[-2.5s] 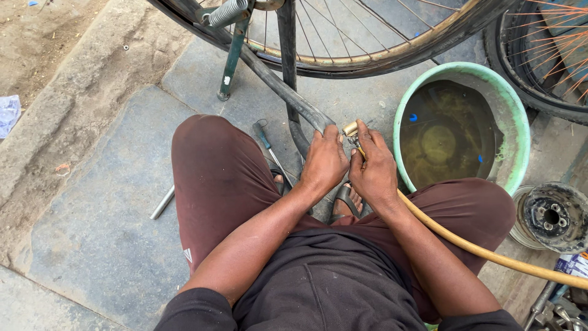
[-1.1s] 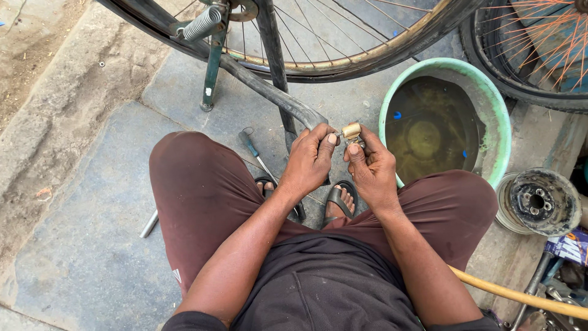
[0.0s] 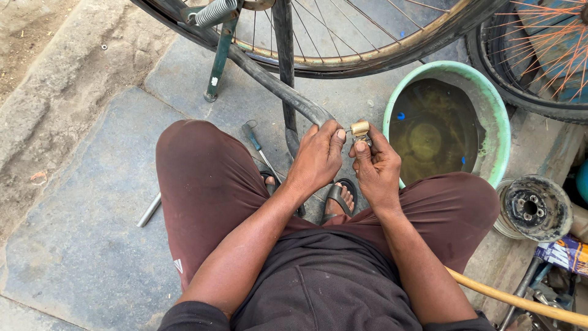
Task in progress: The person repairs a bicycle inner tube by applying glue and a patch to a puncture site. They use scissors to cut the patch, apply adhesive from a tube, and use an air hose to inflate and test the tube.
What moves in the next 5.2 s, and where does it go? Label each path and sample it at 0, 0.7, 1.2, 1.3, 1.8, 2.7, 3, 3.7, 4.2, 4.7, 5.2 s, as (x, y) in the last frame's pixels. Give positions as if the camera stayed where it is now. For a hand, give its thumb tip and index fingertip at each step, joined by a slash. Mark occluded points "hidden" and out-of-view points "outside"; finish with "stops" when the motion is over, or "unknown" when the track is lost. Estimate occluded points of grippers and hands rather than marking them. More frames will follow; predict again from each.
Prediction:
yellow air hose with brass nozzle: (360, 131) (358, 129) (357, 134) (356, 134) (358, 136) (355, 137) (356, 136) (328, 241) stops
black bicycle inner tube: (317, 114) (318, 114) (320, 116) (319, 115) (320, 117) (320, 119) (322, 119) (344, 159) (342, 183) stops
left hand: (342, 132)/(339, 137) (343, 133)/(337, 137) (343, 139)/(337, 133) (343, 140)/(336, 134) (344, 142)/(337, 137) (341, 142)/(336, 136) (342, 142)/(337, 136) (334, 130)/(340, 134) (346, 151)/(343, 142) stops
right hand: (356, 143)/(360, 122) (354, 143)/(360, 122) (351, 145)/(350, 139) (350, 145)/(350, 139) (351, 147)/(351, 145) (351, 148)/(354, 143) (352, 147)/(353, 141) (346, 208)/(348, 207) (343, 144)/(358, 154) (353, 153)/(353, 140) (354, 147)/(355, 141)

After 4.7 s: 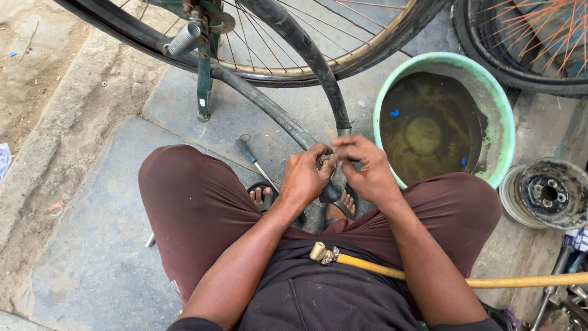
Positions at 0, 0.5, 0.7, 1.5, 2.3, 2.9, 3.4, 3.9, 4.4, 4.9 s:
black bicycle inner tube: (331, 191) (333, 192) (333, 191) (324, 192) (335, 134) (359, 112) stops
small metal valve pin: (329, 156) (332, 154) (332, 153) hidden hidden (426, 127) (390, 110) (381, 123) (374, 128) (340, 139)
left hand: (332, 159)/(329, 149) (329, 160)/(329, 151) (328, 160)/(327, 151) (316, 139)/(319, 141) (330, 155)/(330, 167) (367, 200)/(361, 205) unknown
right hand: (337, 160)/(336, 147) (339, 153)/(340, 147) (349, 145)/(351, 142) (325, 157)/(330, 143) (334, 148)/(330, 151) (451, 103)/(443, 109) (397, 120)/(393, 117) (383, 127)/(385, 128) (376, 130)/(375, 126) (343, 140)/(344, 127)

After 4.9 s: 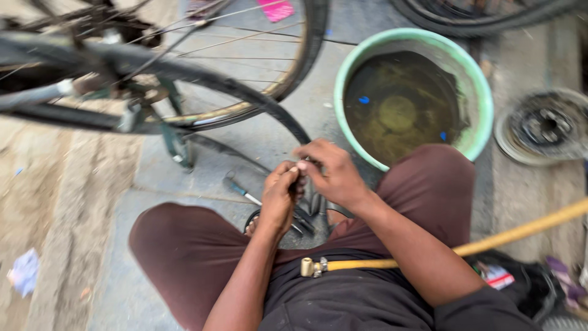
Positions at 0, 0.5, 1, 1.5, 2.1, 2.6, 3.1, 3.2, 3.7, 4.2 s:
yellow air hose with brass nozzle: (310, 268) (310, 268) (314, 265) (425, 208) (474, 129) stops
small metal valve pin: (303, 162) (286, 165) (270, 167) (264, 168) (279, 159) (288, 163) (292, 167) stops
crumpled white and red packet: hidden (543, 300) (543, 300) (543, 300) (543, 300) (543, 300) (538, 269) (543, 270) (525, 264) (528, 268)
left hand: (294, 169)/(302, 169) (276, 175)/(278, 172) (265, 170)/(269, 157) (259, 168)/(259, 162) (272, 160)/(273, 160) (283, 162)/(284, 161) (287, 168)/(287, 168) stops
right hand: (302, 164)/(298, 152) (308, 191)/(306, 176) (322, 283)/(317, 257) (420, 205)/(433, 191) (479, 250)/(487, 248) (484, 290)/(493, 281) (479, 268)/(493, 256) (483, 270)/(495, 254) (477, 262)/(484, 259) (492, 269)/(489, 266)

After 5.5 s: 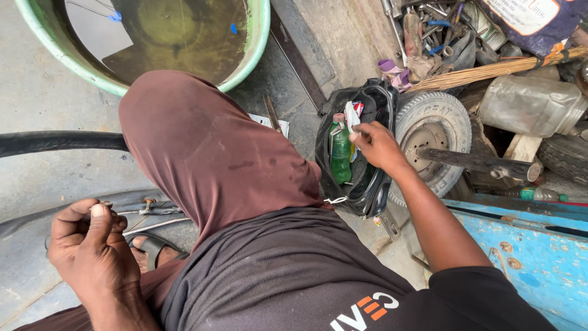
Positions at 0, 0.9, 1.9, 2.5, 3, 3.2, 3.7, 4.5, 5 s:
crumpled white and red packet: (353, 118) hidden outside outside (65, 262) (77, 241) (95, 230) (85, 251) (100, 247)
left hand: (99, 206)/(94, 208) (97, 225)/(89, 217) (65, 234)/(111, 201) (81, 230)/(114, 197) (107, 214)/(141, 194) (111, 207)/(144, 190) (117, 201)/(137, 186) (110, 214)/(126, 202) (111, 220)/(126, 210)
right hand: (352, 138)/(354, 130) (300, 137)/(307, 90) (136, 269)/(109, 242) (138, 252)/(110, 262) (154, 223)/(121, 197) (167, 211)/(141, 190) (171, 206)/(143, 179) (171, 215)/(133, 186) (166, 225)/(128, 198)

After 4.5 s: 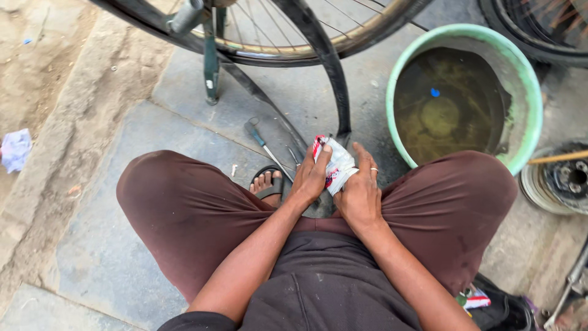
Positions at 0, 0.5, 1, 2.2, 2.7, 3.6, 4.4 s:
small metal valve pin: hidden hidden hidden (338, 153) (339, 161) (300, 157) (316, 147)
crumpled white and red packet: (335, 163) (323, 163) (325, 165) (291, 129) stops
left hand: (325, 148)/(323, 147) (314, 148)/(309, 147) (315, 147)/(316, 149) (334, 156)/(329, 148) (338, 163)/(335, 154) (297, 159)/(303, 135) (312, 146)/(315, 140)
right hand: (339, 186)/(353, 152) (324, 185)/(336, 151) (330, 179)/(335, 162) (344, 167)/(352, 144) (345, 163)/(358, 155) (368, 139)/(368, 134) (329, 162)/(328, 157)

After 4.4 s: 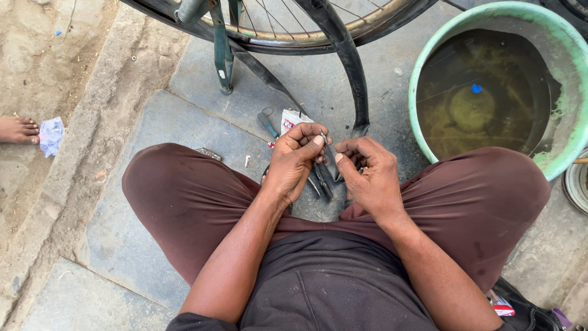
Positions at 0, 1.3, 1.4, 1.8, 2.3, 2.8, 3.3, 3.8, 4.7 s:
small metal valve pin: (325, 140) (334, 150) (333, 149) (331, 147) (305, 124) (335, 139) (336, 138) (330, 138) hidden
left hand: (321, 138)/(324, 132) (333, 150)/(334, 147) (331, 148)/(332, 146) (330, 144)/(330, 142) (303, 125)/(303, 125) (331, 153)/(331, 147) (334, 151)/(335, 145) (329, 146)/(329, 142) (324, 126)/(327, 120)
right hand: (338, 156)/(337, 151) (336, 154)/(360, 161) (335, 154)/(357, 156) (332, 152)/(334, 150) (331, 156)/(333, 152) (339, 147)/(340, 145) (338, 149)/(338, 146) (333, 145)/(333, 142) (349, 146)/(351, 140)

